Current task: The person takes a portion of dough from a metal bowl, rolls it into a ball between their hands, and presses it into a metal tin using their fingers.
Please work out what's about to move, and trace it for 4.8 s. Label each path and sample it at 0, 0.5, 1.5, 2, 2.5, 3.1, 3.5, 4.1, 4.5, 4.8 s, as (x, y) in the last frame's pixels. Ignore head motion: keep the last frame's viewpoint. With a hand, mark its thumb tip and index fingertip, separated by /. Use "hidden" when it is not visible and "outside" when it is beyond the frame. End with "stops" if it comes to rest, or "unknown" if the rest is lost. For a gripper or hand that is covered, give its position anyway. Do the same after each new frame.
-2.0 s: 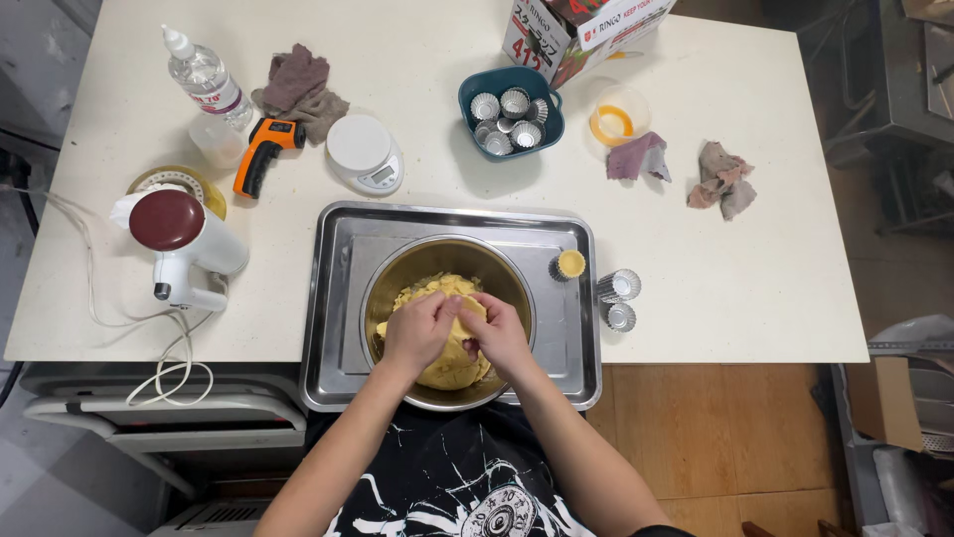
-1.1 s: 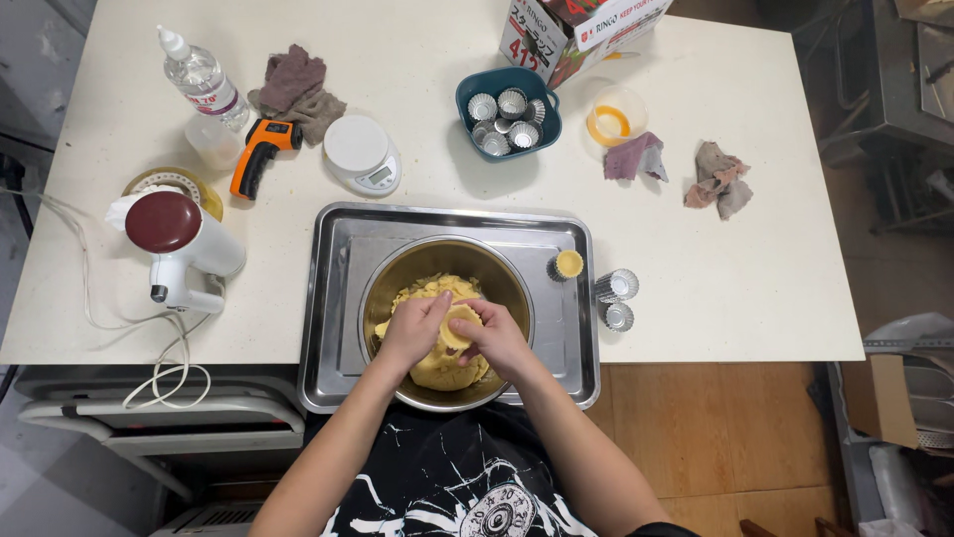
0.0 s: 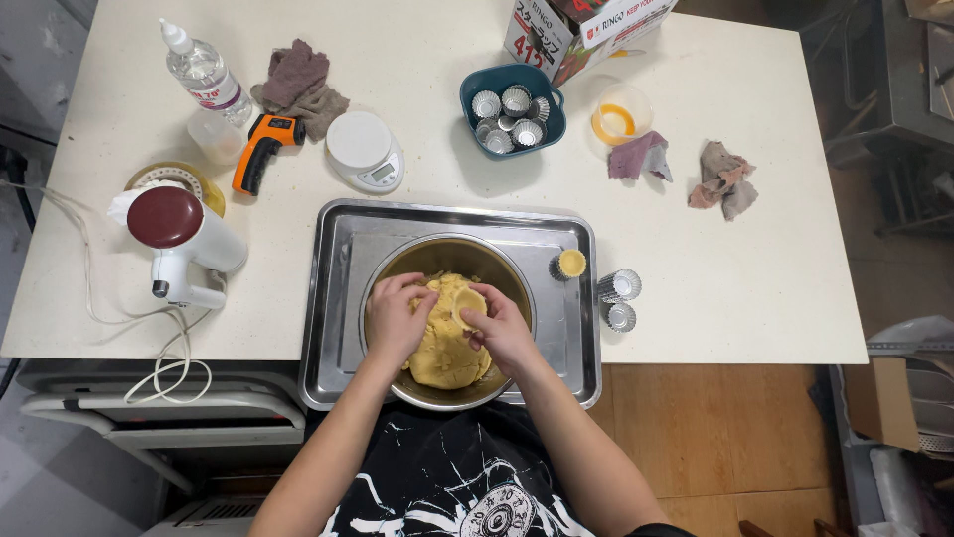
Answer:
dough-lined fluted tart tin: (470, 307) (462, 315) (471, 306) (457, 323) (462, 319) (460, 311) (458, 316) (460, 307) stops
left hand: (438, 293)/(432, 294) (444, 289)/(449, 316) (442, 305)/(451, 311) (450, 295)/(444, 313) (435, 290)/(438, 316) (457, 314)/(462, 290) (452, 312)/(455, 292) (453, 304)/(455, 281) stops

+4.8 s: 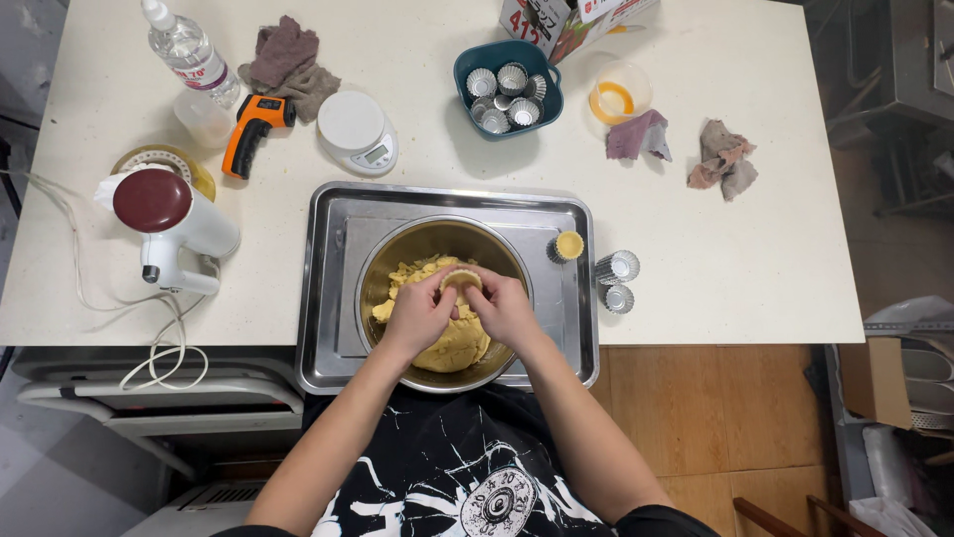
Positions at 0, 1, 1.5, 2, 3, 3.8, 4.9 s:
left hand: (456, 288)/(460, 267) (456, 288)/(462, 268) (459, 285)/(462, 268) (438, 276)/(462, 285) (438, 280)/(432, 264) (441, 284)/(433, 284) (462, 287)/(444, 303)
right hand: (463, 288)/(453, 271) (465, 285)/(459, 265) (470, 283)/(465, 273) (463, 299)/(453, 306) (467, 299)/(457, 286) stops

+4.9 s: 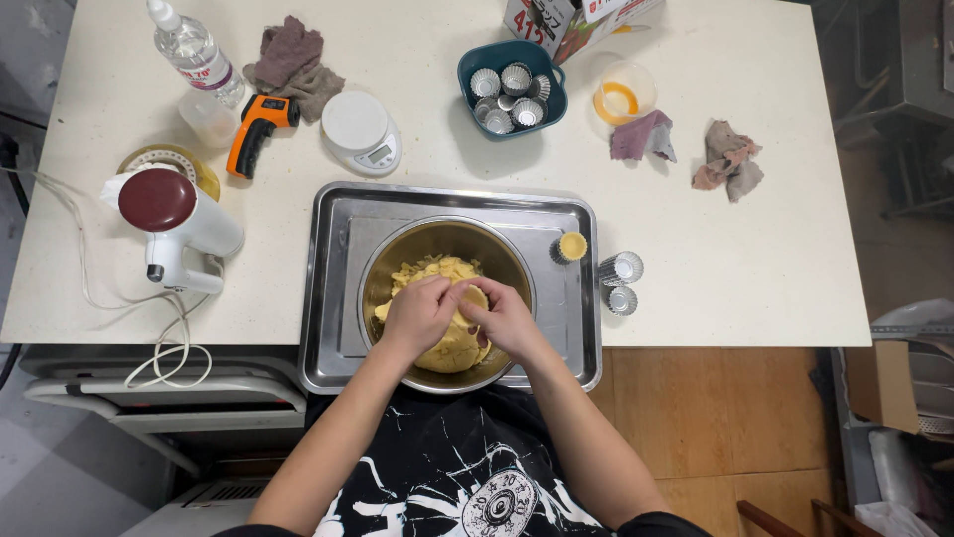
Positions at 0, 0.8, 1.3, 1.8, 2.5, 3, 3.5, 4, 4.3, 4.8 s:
dough-lined fluted tart tin: (471, 304) (469, 303) (469, 303) (475, 299) (472, 311) (468, 317) (470, 316) (464, 319) stops
left hand: (462, 289)/(443, 305) (447, 275)/(442, 284) (455, 281)/(444, 298) (439, 286)/(430, 288) (450, 283)/(448, 294) (464, 293)/(449, 309) (446, 285)/(443, 286) (459, 284)/(482, 281) (467, 290)/(475, 271) (452, 287)/(459, 267)

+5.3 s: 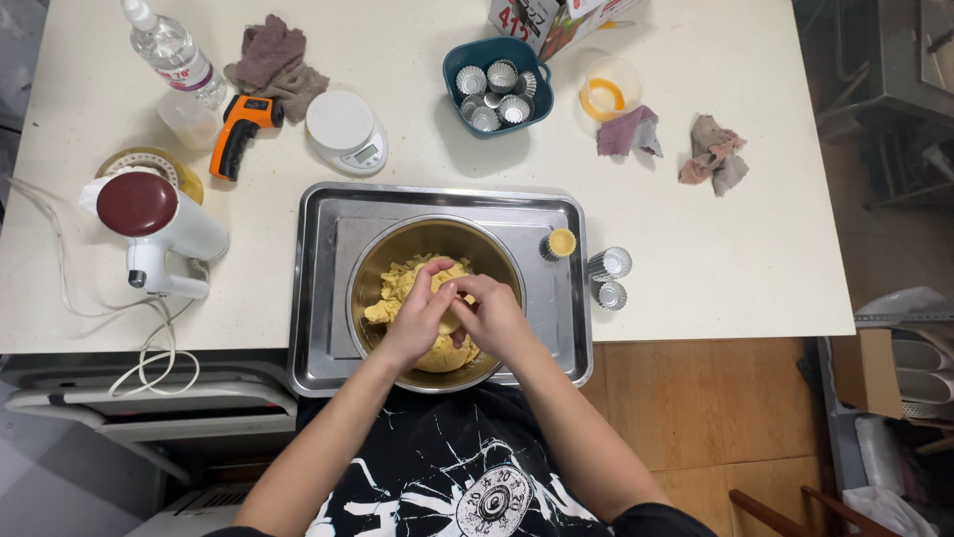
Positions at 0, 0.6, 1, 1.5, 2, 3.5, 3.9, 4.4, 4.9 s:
dough-lined fluted tart tin: (452, 316) (454, 315) (453, 309) (454, 313) (453, 310) (457, 306) (457, 307) (463, 312) (519, 294)
left hand: (455, 288)/(461, 270) (456, 283)/(467, 263) (444, 271)/(457, 246) (441, 280)/(454, 261) (439, 279)/(452, 254) (421, 266)/(473, 267) (420, 270)/(470, 268) (429, 273)/(474, 271) (446, 285)/(467, 282)
right hand: (447, 303)/(445, 299) (448, 302)/(441, 299) (452, 300)/(448, 288) (449, 296)/(443, 292) (451, 295)/(446, 290) (476, 309)/(461, 281) (469, 310)/(463, 275) (469, 314)/(464, 281) (505, 321)/(513, 277)

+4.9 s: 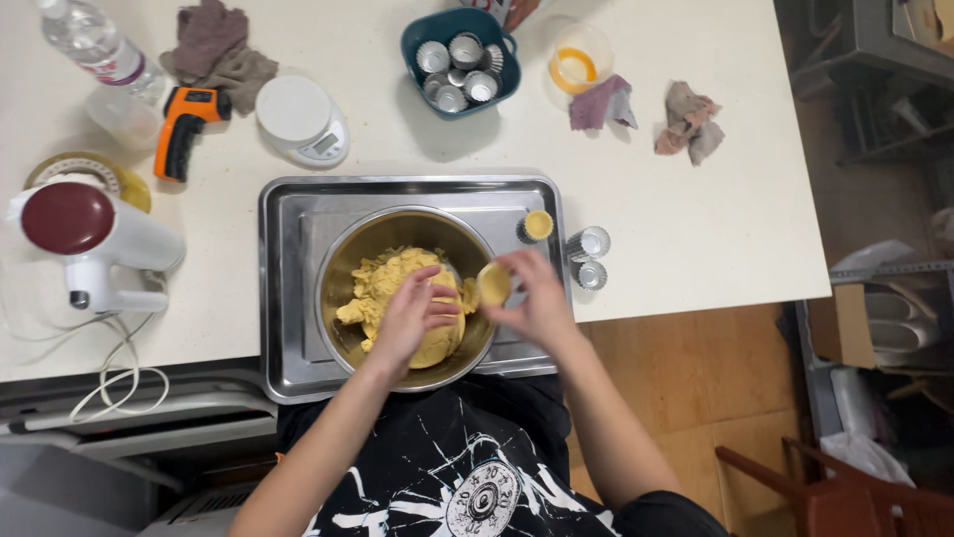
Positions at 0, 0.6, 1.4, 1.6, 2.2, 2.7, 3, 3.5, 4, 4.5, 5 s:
dough-lined fluted tart tin: (493, 285) (538, 225) (541, 226) (536, 229) (541, 224) stops
portion of yellow dough: (470, 295) (470, 295) (470, 295) (468, 300) (460, 299) hidden hidden hidden hidden (423, 263) (428, 284)
left hand: (420, 278)/(443, 272) (419, 285)/(423, 273) (459, 310)/(447, 266) (475, 319)/(458, 301) (460, 269)/(462, 282) (440, 286)/(417, 233) (466, 294)/(461, 278) (412, 270)/(435, 250) (461, 288)/(457, 268) (404, 271)/(419, 241) (447, 278)/(448, 220)
right hand: (484, 311)/(489, 264) (531, 236)/(549, 209) (524, 234)/(554, 206) (502, 243)/(527, 213) (460, 262)/(457, 245) (434, 269)/(423, 266) (494, 255)/(427, 249) (437, 260)/(427, 234) (490, 253)/(428, 244) (422, 261)/(425, 221) (476, 252)/(430, 225)

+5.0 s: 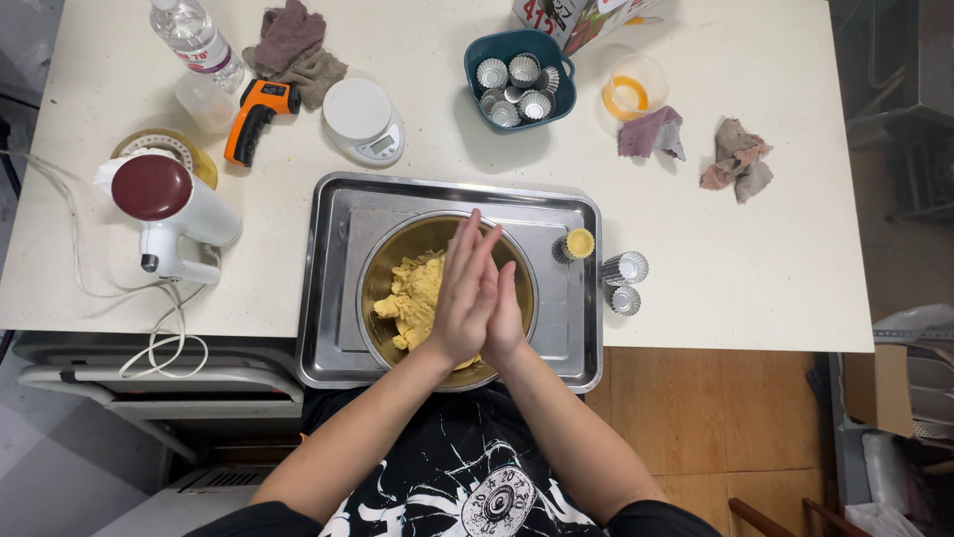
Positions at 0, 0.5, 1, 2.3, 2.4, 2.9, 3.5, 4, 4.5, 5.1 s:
portion of yellow dough: (469, 286) (477, 312) (486, 318) (489, 297) (494, 295) (495, 292) (471, 302) (466, 295) stops
fluted metal tart tin: (632, 267) (632, 267) (632, 267) (632, 267) (634, 268) (635, 261) (556, 285) (465, 312) (465, 311) hidden
left hand: (491, 281)/(495, 227) (472, 324)/(466, 226) (475, 332)/(470, 229) (483, 296)/(490, 298) (492, 289)/(494, 298) (493, 287)/(499, 285) (472, 295)/(460, 279) (458, 287)/(455, 268) (464, 293)/(464, 273) (462, 292)/(462, 275)
right hand: (516, 261)/(473, 231) (520, 280)/(471, 214) (535, 302)/(488, 220) (560, 282)/(566, 268) (610, 273)/(630, 262) (612, 271)/(649, 255) (470, 328)/(473, 272) (477, 293)/(469, 266) (486, 281)/(465, 267) (473, 292)/(466, 279)

